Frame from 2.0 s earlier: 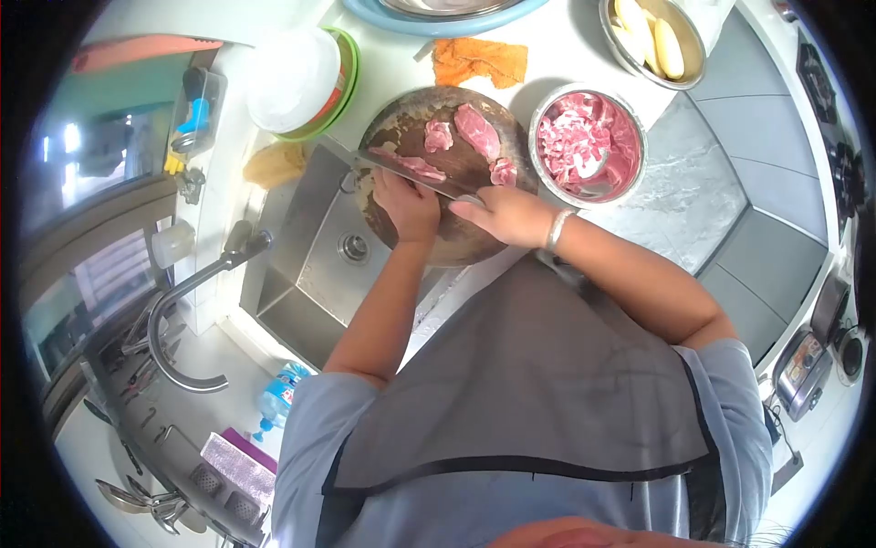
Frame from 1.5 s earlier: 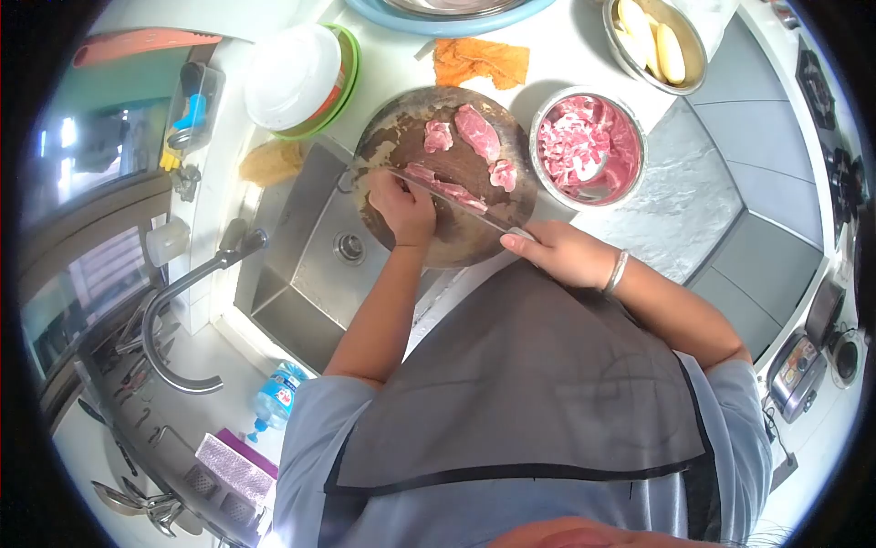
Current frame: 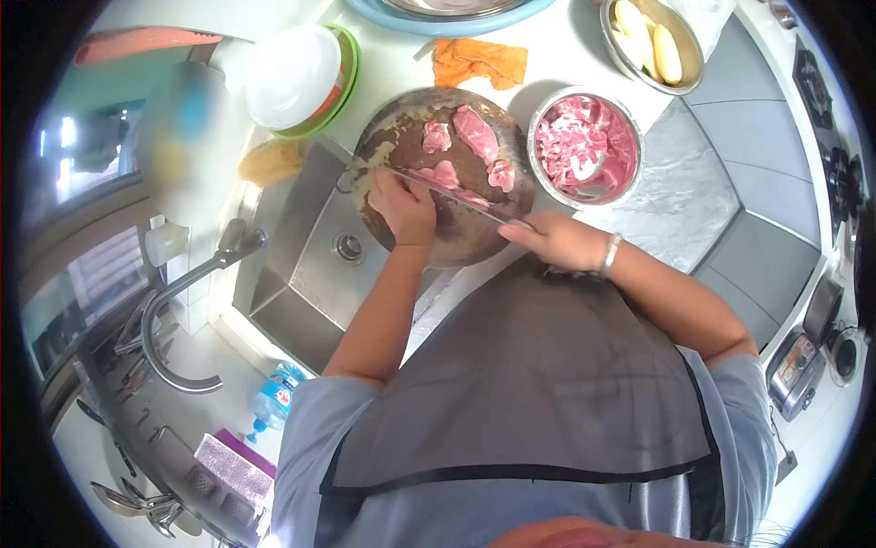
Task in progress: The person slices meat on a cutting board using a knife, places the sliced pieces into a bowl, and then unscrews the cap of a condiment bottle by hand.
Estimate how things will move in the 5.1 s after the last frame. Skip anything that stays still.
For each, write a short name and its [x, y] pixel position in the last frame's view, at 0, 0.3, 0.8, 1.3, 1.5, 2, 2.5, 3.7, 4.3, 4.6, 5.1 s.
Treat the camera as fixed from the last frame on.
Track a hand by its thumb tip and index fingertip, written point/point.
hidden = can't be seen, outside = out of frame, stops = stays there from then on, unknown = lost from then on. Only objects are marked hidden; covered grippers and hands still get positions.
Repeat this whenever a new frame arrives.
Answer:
kitchen knife: [460, 201] [481, 199] [434, 193] [485, 205] [463, 209] [421, 190] [455, 208] [439, 206] [482, 210] [450, 212] [437, 206]
pink meat chunk and slices: [424, 178] [417, 179] [411, 177] [417, 181] [417, 181] [414, 178] [417, 186] [415, 187] [416, 194] [422, 191] [420, 187]
left hand: [412, 176]/[401, 175] [404, 177]/[399, 182] [413, 177]/[402, 170] [408, 179]/[404, 182] [406, 179]/[400, 182] [412, 179]/[398, 170] [408, 183]/[401, 186] [415, 187]/[402, 181] [407, 189]/[402, 196] [413, 189]/[405, 188] [416, 192]/[403, 184]
right hand: [502, 228]/[526, 248] [531, 233]/[557, 258] [473, 221]/[499, 239] [536, 235]/[557, 268] [504, 238]/[537, 264] [468, 223]/[495, 231] [498, 235]/[528, 259] [480, 232]/[506, 249] [533, 237]/[567, 266] [495, 237]/[535, 264] [488, 231]/[512, 246]

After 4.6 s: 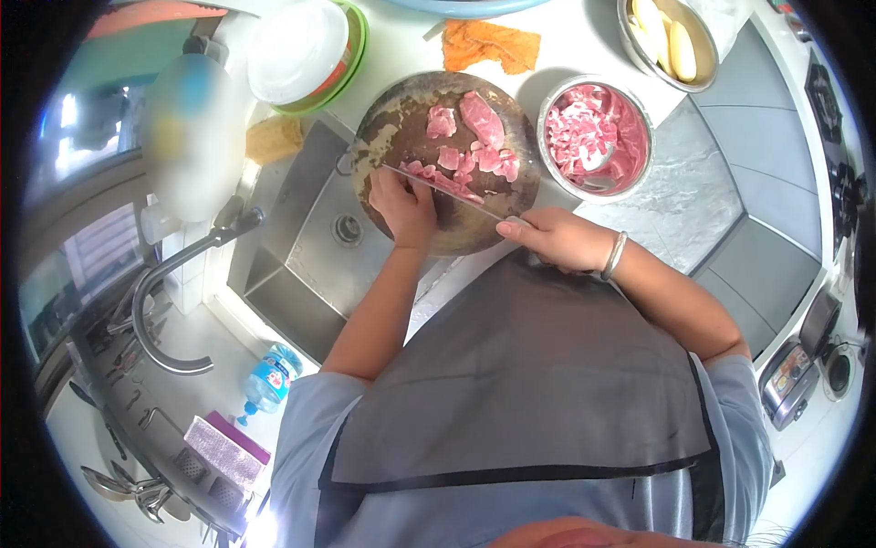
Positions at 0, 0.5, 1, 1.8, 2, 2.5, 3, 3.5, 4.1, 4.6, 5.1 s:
kitchen knife: [453, 196] [440, 190] [452, 197] [483, 201] [455, 200] [420, 187] [454, 201] [426, 193] [466, 209] [465, 214] [441, 207]
left hand: [415, 172]/[407, 170] [418, 175]/[405, 167] [417, 180]/[404, 180] [411, 182]/[403, 187] [417, 182]/[406, 185] [418, 180]/[404, 179] [416, 188]/[405, 188] [420, 184]/[403, 176] [419, 194]/[411, 198] [430, 196]/[408, 187] [431, 195]/[408, 183]
right hand: [498, 224]/[537, 255] [491, 218]/[514, 235] [499, 226]/[533, 253] [535, 226]/[570, 260] [503, 226]/[540, 250] [470, 214]/[504, 237] [506, 224]/[544, 253] [474, 215]/[501, 238] [518, 232]/[551, 259] [513, 244]/[544, 248] [491, 236]/[521, 243]

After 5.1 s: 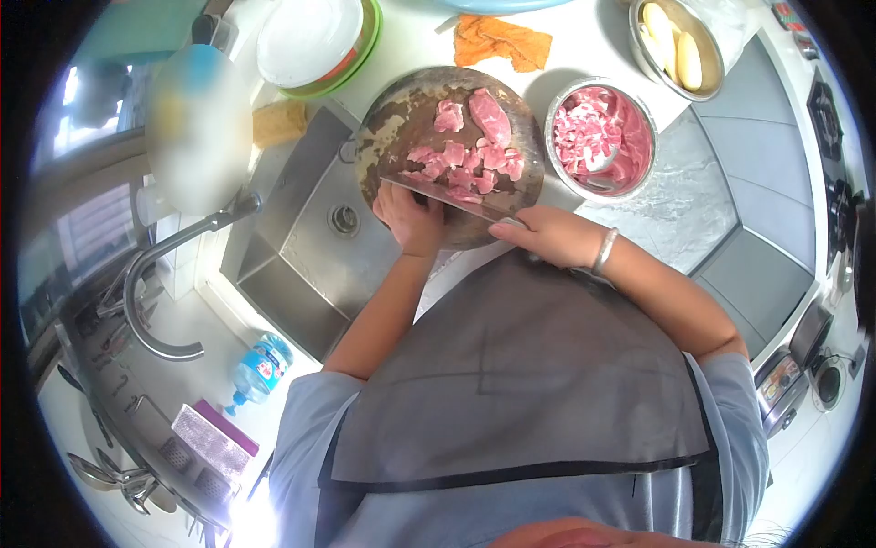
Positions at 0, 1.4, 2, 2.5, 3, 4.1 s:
kitchen knife: [446, 200] [533, 204] [593, 230] [604, 197] [609, 191] [662, 155]
pink meat chunk and slices: [443, 171] [472, 161] [476, 162] [462, 171] [455, 174] [523, 122]
left hand: [435, 188]/[412, 174] [501, 212]/[514, 207] [462, 126]/[455, 120] [515, 167]/[496, 146] [450, 162]/[443, 147] [558, 116]/[542, 110]
right hand: [496, 230]/[523, 240] [553, 249]/[577, 226] [627, 298]/[651, 294] [643, 285]/[659, 288] [648, 277]/[667, 283] [688, 239]/[692, 250]

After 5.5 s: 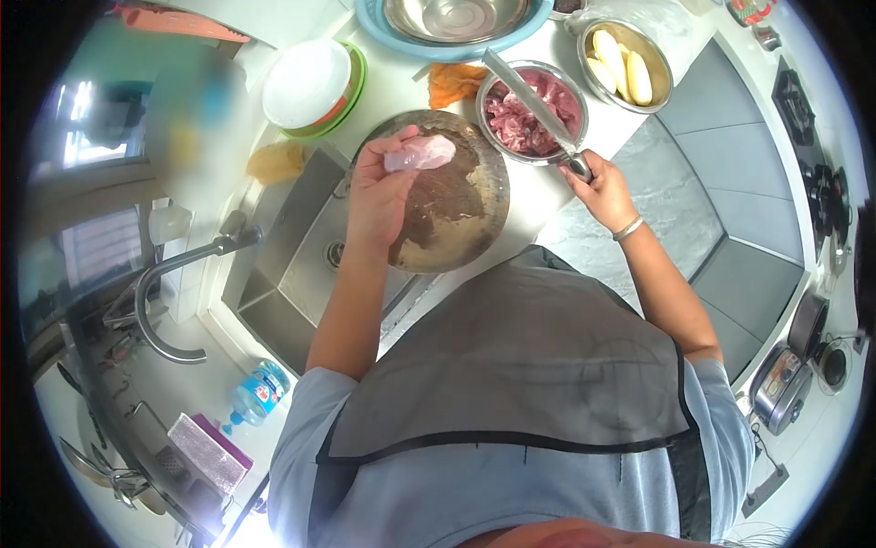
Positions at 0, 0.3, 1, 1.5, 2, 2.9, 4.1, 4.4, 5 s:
kitchen knife: [531, 104] [527, 121] [478, 165] [450, 179] [453, 179] [460, 185] [458, 182] [427, 162] [465, 187]
long oval piece of meat: [420, 153] [427, 190] [427, 170] [426, 162] stops
left hand: [411, 167]/[406, 140] [409, 199]/[400, 178] [426, 196]/[421, 176] [431, 158]/[425, 156] [432, 150]/[429, 154] [431, 157]/[426, 155] [435, 162]/[428, 154] [433, 156]/[427, 149] [430, 161]/[419, 160]
right hand: [563, 172]/[576, 172] [561, 198]/[582, 200] [518, 220]/[534, 224] [488, 224]/[513, 230] [488, 224]/[511, 233] [499, 222]/[527, 239] [494, 218]/[521, 233] [459, 195]/[486, 206] [502, 221]/[532, 241]

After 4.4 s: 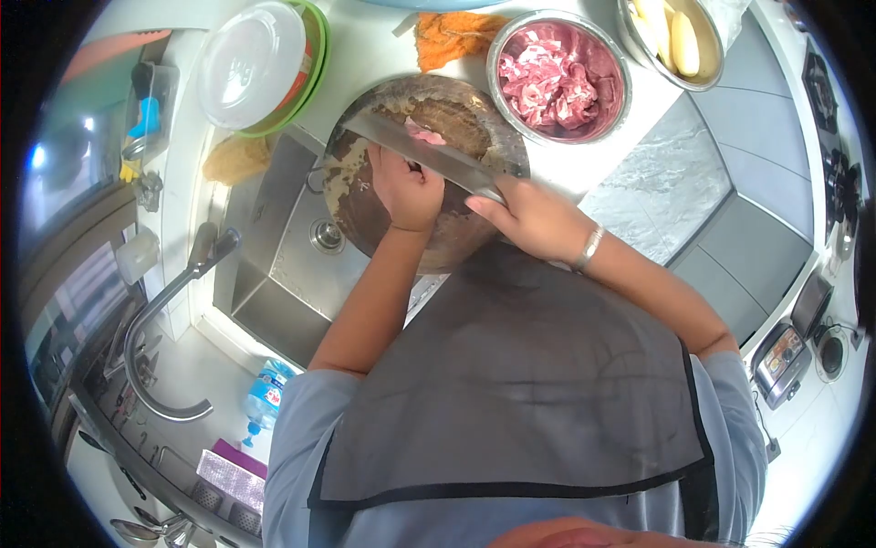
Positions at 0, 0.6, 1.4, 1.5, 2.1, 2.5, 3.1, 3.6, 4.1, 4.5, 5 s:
kitchen knife: [424, 155] [479, 190] [492, 184] [492, 186] [411, 149] [485, 181] [478, 192] [475, 191] [427, 164] [476, 178] [461, 184]
long oval piece of meat: [420, 138] [423, 146] [428, 156] [429, 160] [416, 158] [430, 174] [424, 151] [424, 150] [422, 146] [431, 167] [424, 151]
left hand: [431, 142]/[422, 134] [427, 148]/[413, 149] [421, 146]/[410, 150] [420, 147]/[409, 150] [425, 146]/[415, 136] [407, 149]/[402, 151] [429, 144]/[416, 150] [431, 151]/[414, 151] [431, 153]/[412, 135] [418, 157]/[410, 154] [435, 154]/[420, 150]
right hand: [471, 202]/[504, 206] [532, 244]/[563, 255] [539, 235]/[565, 251] [539, 239]/[568, 255] [457, 190]/[495, 200] [533, 231]/[563, 239] [526, 248]/[559, 257] [524, 244]/[556, 255] [473, 211]/[509, 217] [527, 224]/[552, 239] [510, 232]/[545, 246]

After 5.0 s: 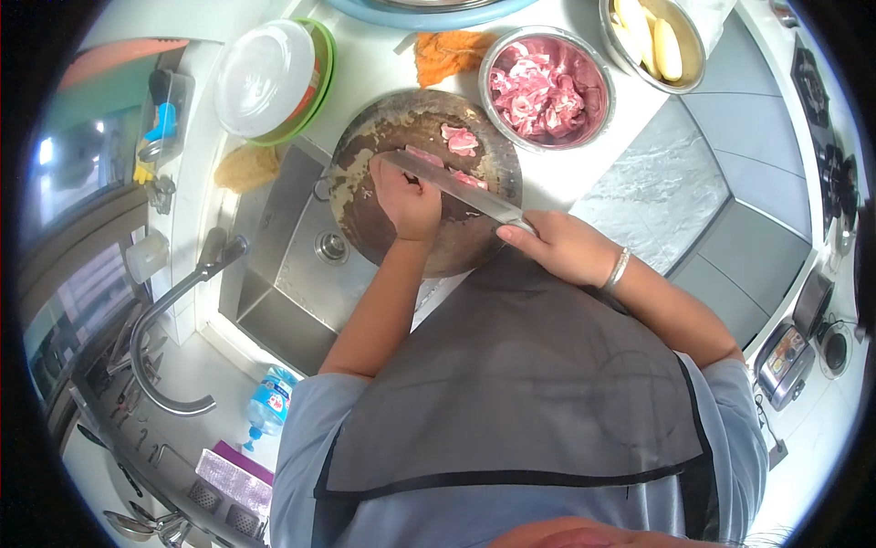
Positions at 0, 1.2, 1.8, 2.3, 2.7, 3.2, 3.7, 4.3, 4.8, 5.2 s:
kitchen knife: [456, 188] [474, 199] [464, 193] [515, 209] [530, 203] [545, 223] [606, 213] [661, 187] [653, 180] [596, 165]
long oval piece of meat: [423, 160] [423, 163] [430, 156] [461, 172] [495, 175] [465, 155] [470, 167] [499, 104] hidden hidden
left hand: [433, 163]/[418, 159] [419, 164]/[410, 170] [416, 165]/[408, 158] [447, 179]/[450, 184] [493, 197]/[505, 195] [455, 162]/[476, 131] [461, 173]/[470, 157] [506, 115]/[515, 99] [511, 112]/[506, 90] [513, 157]/[495, 129]
right hand: [501, 231]/[536, 246] [520, 242]/[550, 258] [509, 235]/[536, 243] [558, 260]/[591, 245] [547, 248]/[576, 229] [599, 275]/[625, 253] [650, 282]/[679, 276] [687, 271]/[708, 276] [678, 258]/[691, 269] [641, 229]/[641, 265]

